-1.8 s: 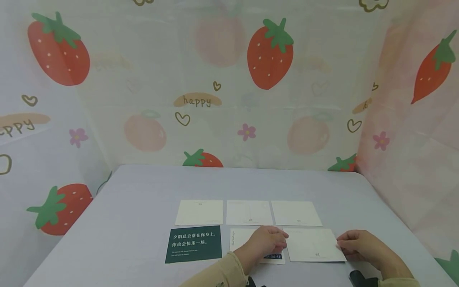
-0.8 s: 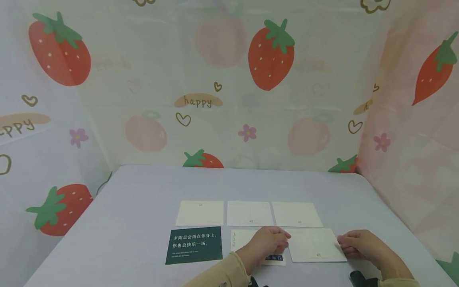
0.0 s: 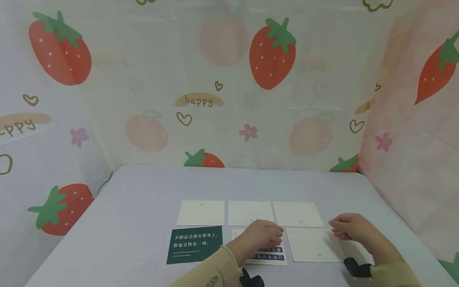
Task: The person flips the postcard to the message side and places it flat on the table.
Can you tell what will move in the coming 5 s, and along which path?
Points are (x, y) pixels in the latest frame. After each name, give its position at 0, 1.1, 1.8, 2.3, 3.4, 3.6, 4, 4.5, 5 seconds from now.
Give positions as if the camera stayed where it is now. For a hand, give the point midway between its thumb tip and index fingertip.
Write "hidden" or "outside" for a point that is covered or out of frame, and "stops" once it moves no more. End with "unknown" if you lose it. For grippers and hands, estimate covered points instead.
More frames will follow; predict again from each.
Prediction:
left hand: (276, 226) (247, 221) (232, 220) (229, 222) (228, 223) (228, 222) (228, 220) (233, 220) (234, 221)
right hand: (320, 219) (287, 211) (279, 223) stops

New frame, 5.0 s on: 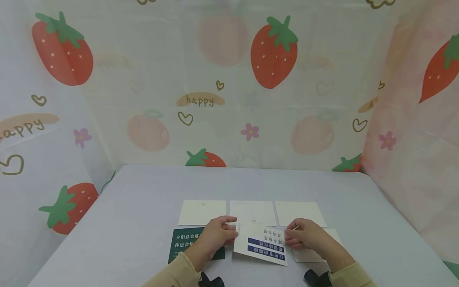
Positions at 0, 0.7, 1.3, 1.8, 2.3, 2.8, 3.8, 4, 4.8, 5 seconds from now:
white postcard with blue text bands: (261, 242) (259, 234) (260, 230) (260, 229) (259, 227) (260, 227) (259, 229) stops

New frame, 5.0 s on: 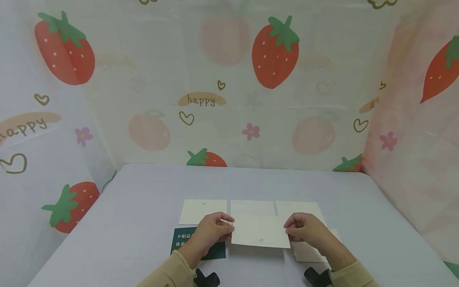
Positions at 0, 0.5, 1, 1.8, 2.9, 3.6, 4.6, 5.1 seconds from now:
white postcard with blue text bands: (260, 230) (260, 231) (260, 232) (260, 240) stops

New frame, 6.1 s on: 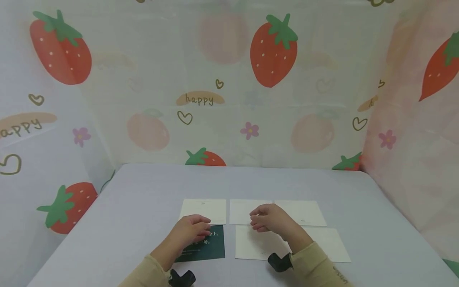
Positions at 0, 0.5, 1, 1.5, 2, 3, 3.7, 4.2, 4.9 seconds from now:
dark green postcard with white back: (198, 242) (198, 242) (198, 242) (198, 242) (199, 243) (199, 242) (201, 239) (202, 238) (203, 231)
left hand: (209, 217) (191, 220) (174, 222) (169, 224) (172, 223) (176, 227) stops
right hand: (246, 212) (233, 219) (226, 224) (224, 226) (224, 226) (225, 227) (225, 229) (226, 230) (227, 226)

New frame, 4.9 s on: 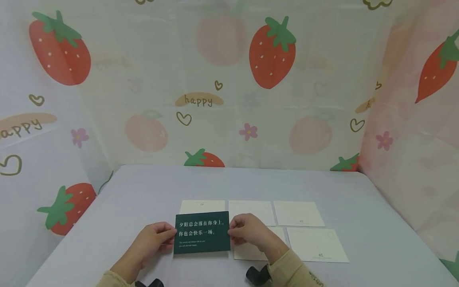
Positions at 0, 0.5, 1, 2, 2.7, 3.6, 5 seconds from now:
dark green postcard with white back: (202, 232) (203, 230) (203, 227) (202, 233) (200, 235) (201, 237) (201, 241)

